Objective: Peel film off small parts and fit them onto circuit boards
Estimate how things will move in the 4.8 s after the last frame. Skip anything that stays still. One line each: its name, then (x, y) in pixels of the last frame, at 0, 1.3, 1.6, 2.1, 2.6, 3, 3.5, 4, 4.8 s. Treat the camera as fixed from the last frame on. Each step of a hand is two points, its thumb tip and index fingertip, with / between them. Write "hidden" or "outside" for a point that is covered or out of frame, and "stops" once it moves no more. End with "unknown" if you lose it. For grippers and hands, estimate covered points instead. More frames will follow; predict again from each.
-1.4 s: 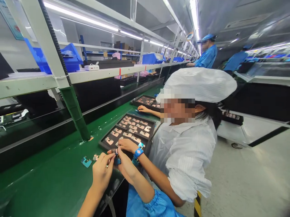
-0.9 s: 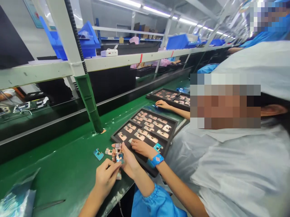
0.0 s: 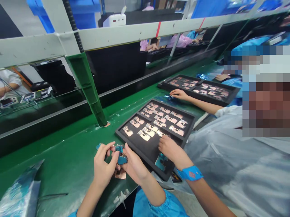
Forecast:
copper-backed circuit board: (120, 154) (141, 170) (141, 165) (140, 160) (142, 159) (141, 166) (132, 166) (135, 181) (148, 181)
blue protective film: (121, 160) (143, 177) (143, 172) (142, 167) (145, 181) (141, 190) (98, 188) (97, 188) hidden
left hand: (115, 151)/(116, 144) (133, 166)/(134, 157) (132, 165)/(138, 165) (134, 173)/(142, 174) (135, 187)/(144, 187) (135, 203)/(142, 210) (99, 173)/(98, 175) (101, 174)/(99, 167) (106, 154)/(99, 144)
right hand: (124, 142)/(112, 152) (146, 156)/(129, 163) (148, 153)/(129, 157) (148, 149)/(129, 152) (151, 148)/(132, 151) (147, 152)/(132, 153) (139, 151)/(125, 155) (139, 165)/(123, 168) (140, 188)/(140, 179)

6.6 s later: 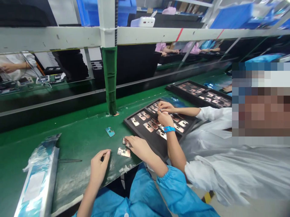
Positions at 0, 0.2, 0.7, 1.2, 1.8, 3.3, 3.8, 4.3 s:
copper-backed circuit board: (126, 142) (127, 142) (121, 153) (122, 153) (136, 187) hidden hidden hidden
left hand: (109, 152)/(111, 153) (113, 154)/(115, 153) (107, 138)/(104, 135) (112, 137)/(107, 129) (111, 137)/(109, 130) unknown
right hand: (129, 144)/(125, 141) (131, 144)/(126, 142) (126, 156)/(123, 155) (127, 154)/(123, 155) (153, 203)/(139, 191) unknown

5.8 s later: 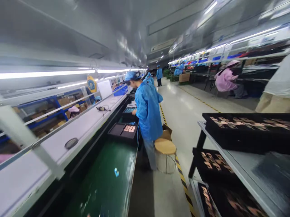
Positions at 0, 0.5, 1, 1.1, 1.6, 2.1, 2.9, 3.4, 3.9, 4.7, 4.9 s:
copper-backed circuit board: hidden hidden (127, 143) (127, 143) (128, 136) (129, 134) (128, 148) (130, 147) (141, 152) (128, 133) (133, 134)

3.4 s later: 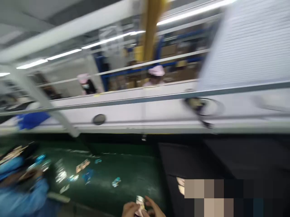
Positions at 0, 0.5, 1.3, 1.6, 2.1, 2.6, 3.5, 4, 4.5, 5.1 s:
copper-backed circuit board: (140, 204) outside (177, 191) (187, 208) (205, 215) outside hidden hidden hidden hidden
circuit board with blue film: (116, 181) (116, 181) (116, 181) (116, 181) (116, 181) (116, 181) (116, 181) (114, 180) (114, 181) (98, 177)
left hand: (136, 197)/(135, 206) outside (182, 189)/(176, 189) (193, 208)/(187, 205) (206, 211)/(197, 212) outside unknown
right hand: (145, 209)/(146, 204) outside (198, 197)/(197, 198) (212, 209)/(207, 210) outside outside (92, 199)/(101, 190) (114, 182)/(120, 178) (115, 183)/(119, 181) (101, 182)/(105, 178)

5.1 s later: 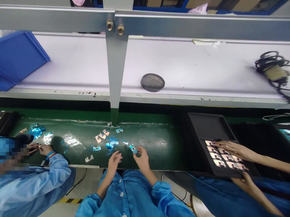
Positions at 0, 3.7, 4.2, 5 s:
circuit board with blue film: (133, 148) hidden hidden (143, 137)
right hand: (135, 151)/(137, 147) (59, 150)/(62, 149) unknown

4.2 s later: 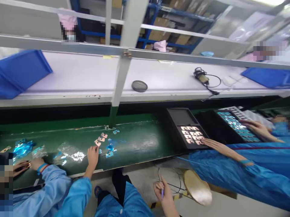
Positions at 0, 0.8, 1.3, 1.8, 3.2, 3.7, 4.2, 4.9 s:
circuit board with blue film: hidden (137, 131) (183, 135) (232, 152) (206, 153) (195, 162) (184, 172) (242, 203)
purple tweezers: hidden (176, 151) (196, 137) (246, 159) (206, 161) hidden hidden outside
left hand: (100, 149)/(98, 149) (139, 129)/(135, 130) (186, 134)/(174, 129) unknown

